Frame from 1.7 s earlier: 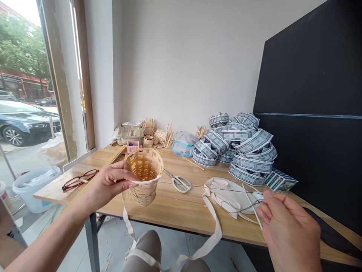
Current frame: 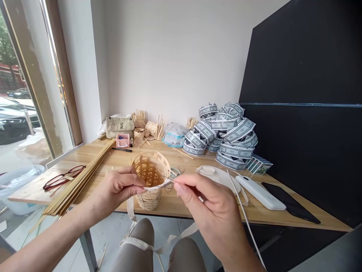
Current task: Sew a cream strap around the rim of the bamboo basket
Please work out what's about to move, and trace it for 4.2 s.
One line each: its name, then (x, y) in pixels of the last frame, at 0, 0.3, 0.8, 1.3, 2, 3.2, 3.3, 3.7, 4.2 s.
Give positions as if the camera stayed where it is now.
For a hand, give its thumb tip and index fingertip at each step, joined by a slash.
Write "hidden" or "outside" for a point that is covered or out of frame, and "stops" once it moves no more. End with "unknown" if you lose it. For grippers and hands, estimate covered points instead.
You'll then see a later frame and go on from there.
small woven bamboo basket: (150, 178) (149, 173) (146, 181) (146, 183) (151, 185) (149, 190) stops
long cream fabric strap: (131, 210) (131, 219) (132, 226) (131, 226) (128, 219) (126, 221) stops
sewing needle with dark thread: (173, 180) (166, 195) (156, 203) (152, 206) (158, 198) (154, 201) (154, 201) (153, 204) (152, 209)
left hand: (147, 190)/(147, 193) (139, 196)/(144, 197) (131, 207)/(137, 212) (131, 207)/(137, 213) (147, 204)/(151, 207) (143, 204)/(147, 213) (142, 204)/(147, 213) (141, 205)/(147, 215) (142, 207)/(148, 221)
right hand: (177, 182)/(174, 192) (180, 193)/(167, 203) (171, 190)/(171, 215) (164, 193)/(163, 215) (158, 194)/(157, 200) (158, 195)/(157, 204) (158, 195)/(158, 204) (156, 199)/(156, 205) (157, 202)/(160, 214)

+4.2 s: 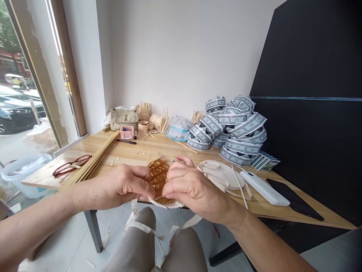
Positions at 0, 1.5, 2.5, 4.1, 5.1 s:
small woven bamboo basket: (158, 178) (159, 175) (153, 153) (137, 146) (134, 142)
long cream fabric strap: (134, 207) (136, 203) (135, 197) (119, 195) (127, 195)
sewing needle with dark thread: (159, 197) (162, 190) (188, 202) (173, 185) hidden
left hand: (151, 195)/(156, 208) (156, 190)/(160, 197) (142, 173)/(155, 171) (133, 154)/(139, 151) (134, 158)/(140, 156)
right hand: (164, 191)/(168, 202) (163, 181)/(165, 191) (192, 207)/(195, 212) (179, 195)/(165, 193) unknown

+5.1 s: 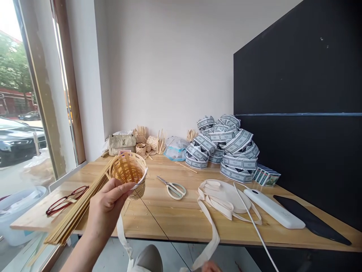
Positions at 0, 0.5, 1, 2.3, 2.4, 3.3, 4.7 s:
small woven bamboo basket: (129, 172) (124, 170) (137, 174) (157, 198) (157, 198) (149, 188) (157, 199)
long cream fabric strap: (122, 233) (120, 230) (129, 248) (134, 239) (133, 239) outside outside
sewing needle with dark thread: hidden hidden (177, 249) (155, 207) (153, 207) (162, 220) (162, 218)
left hand: (129, 189)/(135, 186) (126, 183)/(131, 181) (139, 194)/(142, 188) (146, 205)/(146, 207) (147, 205)/(147, 207) (150, 212)/(156, 212) (161, 225)/(165, 223)

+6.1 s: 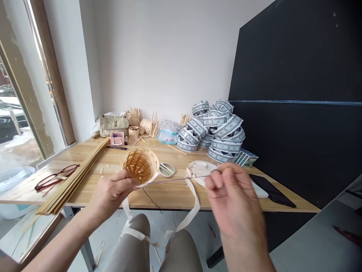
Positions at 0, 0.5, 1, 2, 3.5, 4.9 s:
small woven bamboo basket: (141, 166) (103, 147) (89, 144) (123, 158) (152, 188) (156, 199)
long cream fabric strap: (127, 208) (97, 198) (79, 198) (107, 203) (148, 189) (149, 193)
sewing needle with dark thread: (204, 176) hidden hidden (181, 176) (162, 191) (171, 195)
left hand: (138, 183)/(140, 185) (98, 160)/(103, 163) (85, 155)/(91, 159) (115, 173)/(119, 175) (150, 191)/(150, 187) (146, 185)/(137, 189)

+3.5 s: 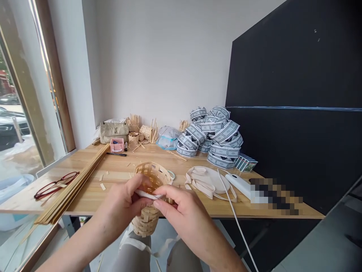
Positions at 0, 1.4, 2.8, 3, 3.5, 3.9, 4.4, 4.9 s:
small woven bamboo basket: (150, 195) (154, 205) (155, 173) (157, 171) stops
long cream fabric strap: (147, 196) (148, 200) (153, 172) (154, 169) (154, 169) (153, 169) (154, 169) (157, 173)
sewing needle with dark thread: (161, 198) (169, 202) (167, 176) (167, 174) (166, 175) (164, 174) (167, 174) (167, 175)
left hand: (149, 198)/(149, 193) (145, 192)/(136, 196) (145, 163)/(151, 169) (147, 162)/(151, 167) (149, 161)/(151, 166) (145, 161)/(150, 166) (146, 169)/(156, 168) (160, 164)/(157, 175)
right hand: (156, 203)/(148, 198) (168, 203)/(166, 213) (164, 175)/(160, 178) (166, 173)/(161, 176) (162, 174)/(159, 176) stops

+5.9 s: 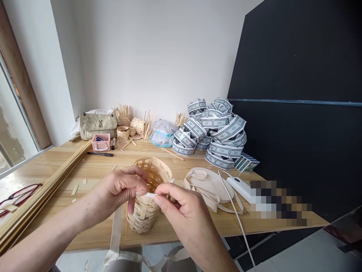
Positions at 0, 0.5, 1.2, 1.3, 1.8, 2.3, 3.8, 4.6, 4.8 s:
small woven bamboo basket: (148, 193) (149, 194) hidden hidden hidden (148, 217) (146, 229) (143, 229) (147, 226)
long cream fabric strap: (149, 196) (148, 194) hidden hidden hidden outside outside outside outside
sewing needle with dark thread: (165, 196) (164, 197) (189, 200) (186, 213) (159, 256) (158, 243) (150, 250) (145, 259) (151, 244)
left hand: (149, 188)/(143, 206) (154, 193)/(151, 201) unknown
right hand: (160, 196)/(155, 206) (158, 198)/(155, 207) (212, 220)/(193, 230) (207, 223)/(186, 238) (182, 246)/(168, 258) (169, 231)/(167, 254) (155, 232)/(154, 258) (153, 239)/(154, 270) (154, 230)/(158, 254)

